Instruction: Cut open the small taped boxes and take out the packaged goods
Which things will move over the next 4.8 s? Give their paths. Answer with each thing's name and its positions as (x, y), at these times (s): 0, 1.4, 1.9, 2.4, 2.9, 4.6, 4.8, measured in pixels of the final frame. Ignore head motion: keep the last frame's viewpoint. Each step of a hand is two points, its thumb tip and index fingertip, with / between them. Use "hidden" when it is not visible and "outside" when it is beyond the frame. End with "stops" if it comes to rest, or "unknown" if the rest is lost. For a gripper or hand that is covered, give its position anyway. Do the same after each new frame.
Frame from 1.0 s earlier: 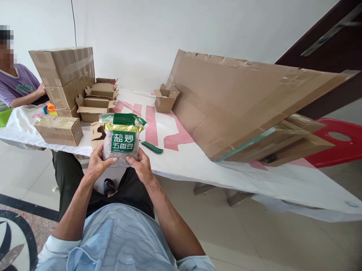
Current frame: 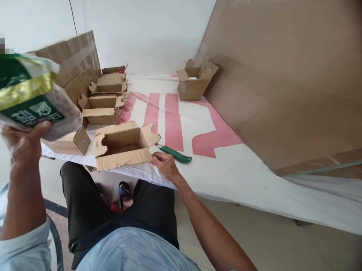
green and clear bag of beans: (35, 98) (119, 108) (121, 106) (118, 106) (118, 103) (124, 89) (124, 89)
left hand: (59, 122)/(41, 113) (98, 122)/(101, 118) (103, 120)/(100, 110) (109, 126)/(102, 110) (107, 124)/(104, 110) unknown

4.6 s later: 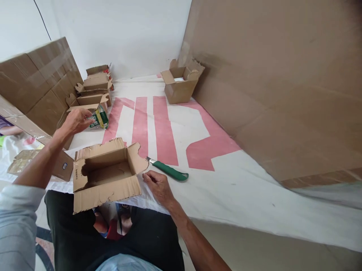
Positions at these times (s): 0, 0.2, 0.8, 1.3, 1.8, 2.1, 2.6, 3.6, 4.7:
empty open cardboard box: (107, 173) (108, 175) (95, 138) (90, 125) (89, 122) (89, 124) stops
small taped cardboard box: (42, 165) (42, 165) (42, 165) (42, 165) (42, 165) (42, 165) (42, 165) (98, 177) (101, 186)
right hand: (142, 174)/(144, 183) (141, 175)/(144, 183) (142, 175)/(146, 184) (143, 175)/(146, 184) (143, 175)/(146, 183) (143, 177)/(146, 185) (142, 179)/(146, 187) (142, 177)/(142, 178) (136, 177)/(133, 170)

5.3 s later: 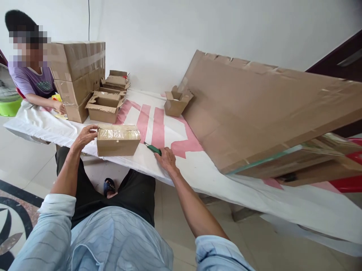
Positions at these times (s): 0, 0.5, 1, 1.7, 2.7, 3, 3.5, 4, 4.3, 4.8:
green utility knife: (154, 149) (158, 138) (140, 135) (119, 134) (118, 135) (116, 135) (135, 128) (160, 130) (156, 141) (145, 139)
left hand: (102, 134)/(100, 131) (103, 138)/(104, 132) (101, 137)/(101, 132) (99, 145)/(100, 136) (100, 147)/(101, 137) (99, 147)/(101, 139) (97, 142)/(96, 140) (100, 139)/(96, 139) (101, 138)/(98, 137) (103, 138)/(104, 133)
right hand: (156, 153)/(156, 152) (159, 140)/(157, 147) (141, 137)/(139, 141) (124, 136)/(123, 138) (123, 135)/(123, 139) (119, 134)/(124, 139) (132, 127)/(145, 129) (160, 125)/(165, 128) (157, 143)/(156, 143) (142, 139)/(139, 138)

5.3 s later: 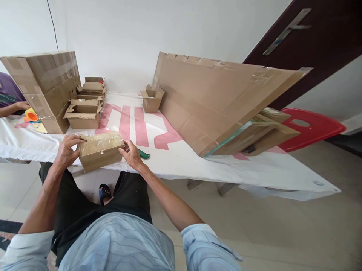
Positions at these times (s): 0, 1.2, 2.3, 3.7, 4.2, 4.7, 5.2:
green utility knife: (143, 154) (134, 150) (117, 134) hidden (145, 152) stops
left hand: (81, 148)/(85, 144) (85, 155)/(93, 139) (81, 159)/(93, 141) (88, 153)/(90, 140) (90, 150)/(90, 137) (91, 152)/(91, 155) (90, 147)/(85, 151)
right hand: (118, 150)/(120, 143) (134, 153)/(136, 152) (114, 133)/(127, 134) (112, 145)/(111, 140) (115, 159)/(113, 156) (112, 154)/(112, 150) (111, 155)/(112, 152)

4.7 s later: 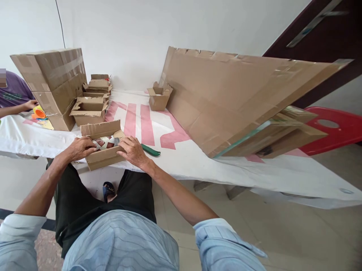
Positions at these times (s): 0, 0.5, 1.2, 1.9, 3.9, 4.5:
small taped cardboard box: (104, 147) (103, 146) (103, 147) (105, 147) (103, 138) (102, 138)
left hand: (96, 149)/(95, 152) (95, 144)/(90, 148) (95, 147)/(91, 142) (100, 151)/(94, 135) unknown
right hand: (117, 152)/(116, 148) (116, 152)/(116, 149) (115, 146)/(117, 145) (116, 140)/(115, 137) (121, 131)/(120, 135) (122, 134)/(120, 131)

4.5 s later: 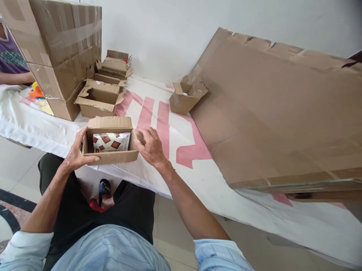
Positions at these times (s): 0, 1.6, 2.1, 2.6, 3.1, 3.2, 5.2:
small taped cardboard box: (110, 142) (111, 153) (110, 171) stops
white Super Meal packet: (111, 142) (120, 125) (124, 122) (111, 131) (111, 122) stops
right hand: (134, 139)/(132, 134) (133, 117)/(137, 122) (143, 116)/(142, 127) (133, 126)/(132, 124) (125, 129)/(131, 128) (121, 129)/(129, 129) (122, 132)/(129, 128)

